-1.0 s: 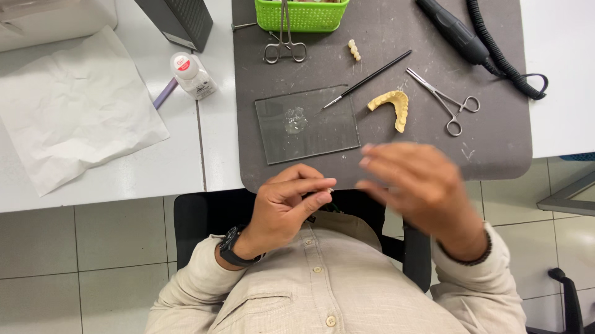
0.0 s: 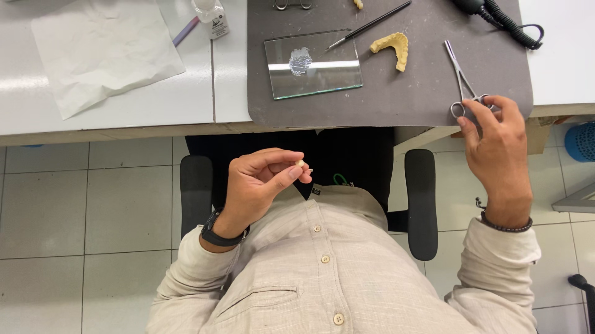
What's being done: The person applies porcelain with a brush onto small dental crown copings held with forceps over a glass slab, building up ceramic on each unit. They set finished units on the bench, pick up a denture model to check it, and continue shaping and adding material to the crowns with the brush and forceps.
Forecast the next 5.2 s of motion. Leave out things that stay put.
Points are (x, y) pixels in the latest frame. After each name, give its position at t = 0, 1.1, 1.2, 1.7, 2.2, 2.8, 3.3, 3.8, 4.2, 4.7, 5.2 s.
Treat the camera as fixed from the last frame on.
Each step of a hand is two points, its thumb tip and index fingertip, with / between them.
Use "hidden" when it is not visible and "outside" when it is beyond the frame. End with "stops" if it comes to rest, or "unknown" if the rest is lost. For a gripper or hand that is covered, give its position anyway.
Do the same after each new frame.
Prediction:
steel locking forceps: (462, 80) (374, 149) (366, 144) (364, 134) (351, 145) (343, 209) (341, 210) (339, 210) (337, 208) (333, 199) (332, 189)
small ivory dental crown: (301, 164) (312, 168) (316, 170) (322, 176) (324, 180) (291, 174) (295, 179) (294, 180) (294, 178) (299, 171) (299, 160)
left hand: (296, 170)/(301, 158) (310, 174)/(314, 159) (312, 177)/(317, 162) (319, 182)/(323, 167) (319, 183)/(323, 170) (286, 176)/(292, 167) (292, 182)/(297, 171) (291, 182)/(296, 173) (291, 181)/(296, 170) (292, 178)/(298, 162) (296, 168)/(299, 152)
right hand: (462, 119)/(468, 107) (366, 184)/(359, 163) (352, 183)/(345, 161) (339, 177)/(338, 152) (334, 182)/(333, 160) (367, 240)/(350, 229) (363, 244)/(346, 231) (354, 243)/(344, 229) (353, 241)/(342, 229) (364, 225)/(341, 232) (369, 205)/(345, 228)

